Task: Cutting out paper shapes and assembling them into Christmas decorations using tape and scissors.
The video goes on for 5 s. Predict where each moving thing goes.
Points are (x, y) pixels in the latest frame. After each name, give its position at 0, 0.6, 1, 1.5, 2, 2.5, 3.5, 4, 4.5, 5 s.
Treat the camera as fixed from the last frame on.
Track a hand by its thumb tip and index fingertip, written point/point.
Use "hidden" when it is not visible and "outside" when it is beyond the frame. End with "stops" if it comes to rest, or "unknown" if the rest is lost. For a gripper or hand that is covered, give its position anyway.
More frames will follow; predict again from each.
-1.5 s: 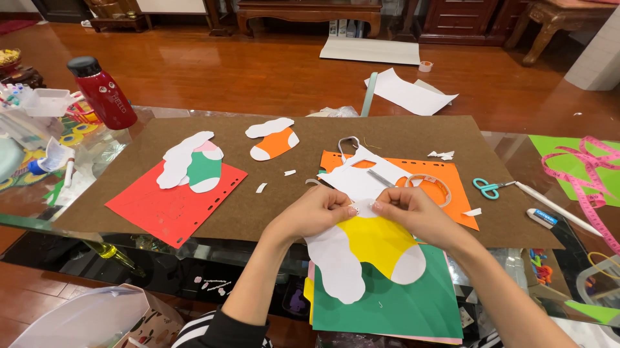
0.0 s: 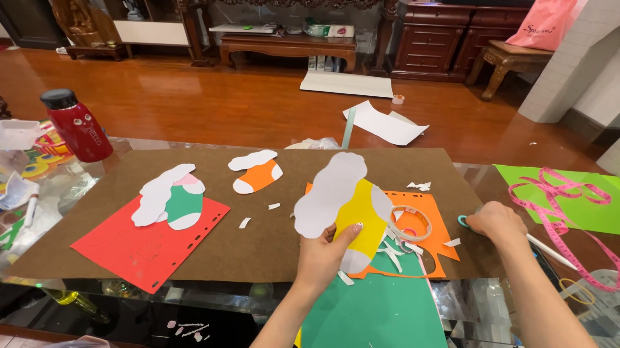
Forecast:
yellow and white paper stocking: (347, 211) (329, 202) (336, 209) (336, 210) (336, 208) (335, 211) (339, 212) (339, 217) stops
teal-handled scissors: (469, 221) (427, 208) (380, 224) (380, 224) (378, 227) (377, 228) (384, 225) (394, 230) (393, 234) (390, 236)
left hand: (359, 225)/(344, 195) (344, 211)/(342, 198) (347, 218)/(343, 204) (357, 216)/(347, 205) (353, 216)/(340, 201) (348, 220)/(342, 202) (357, 223)/(346, 207) (355, 227)/(351, 221) stops
right hand: (468, 220)/(485, 221) (434, 209)/(434, 221) (375, 230)/(374, 244) (368, 227)/(373, 246) (368, 230)/(372, 247) (368, 232)/(372, 247) (378, 230)/(380, 248) (388, 238)/(398, 253) (385, 246)/(398, 258) (383, 250)/(402, 258)

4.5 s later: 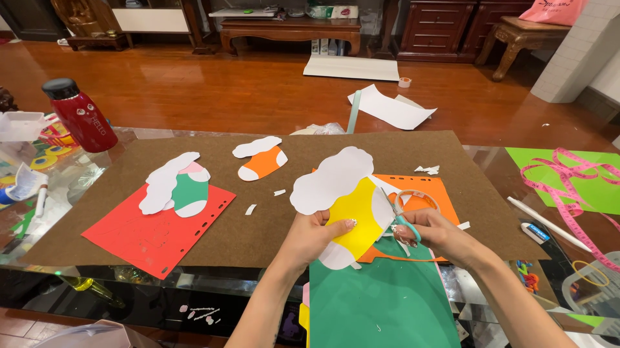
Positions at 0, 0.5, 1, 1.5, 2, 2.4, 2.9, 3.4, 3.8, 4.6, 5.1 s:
yellow and white paper stocking: (347, 205) (346, 205) (349, 208) (348, 209) (348, 209) (347, 210) stops
teal-handled scissors: (401, 219) (399, 221) (400, 222) (399, 221) (399, 221) (397, 223) (430, 218) (433, 230) (429, 229) (434, 225) (434, 225)
left hand: (367, 215)/(360, 209) (366, 215)/(361, 210) (365, 222)/(362, 216) (365, 223)/(362, 217) (365, 223)/(362, 218) (364, 223)/(361, 217) (341, 231)/(337, 227) (340, 229)/(314, 233) (333, 224)/(308, 227) stops
right hand: (394, 232)/(407, 243) (391, 236)/(411, 243) (393, 238)/(408, 247) (393, 241)/(410, 248) (394, 241)/(410, 247) (389, 237)/(406, 246) (440, 220)/(448, 217) (449, 233)/(448, 233) (441, 236)/(445, 237) (452, 206)/(442, 211) (447, 204)/(441, 213)

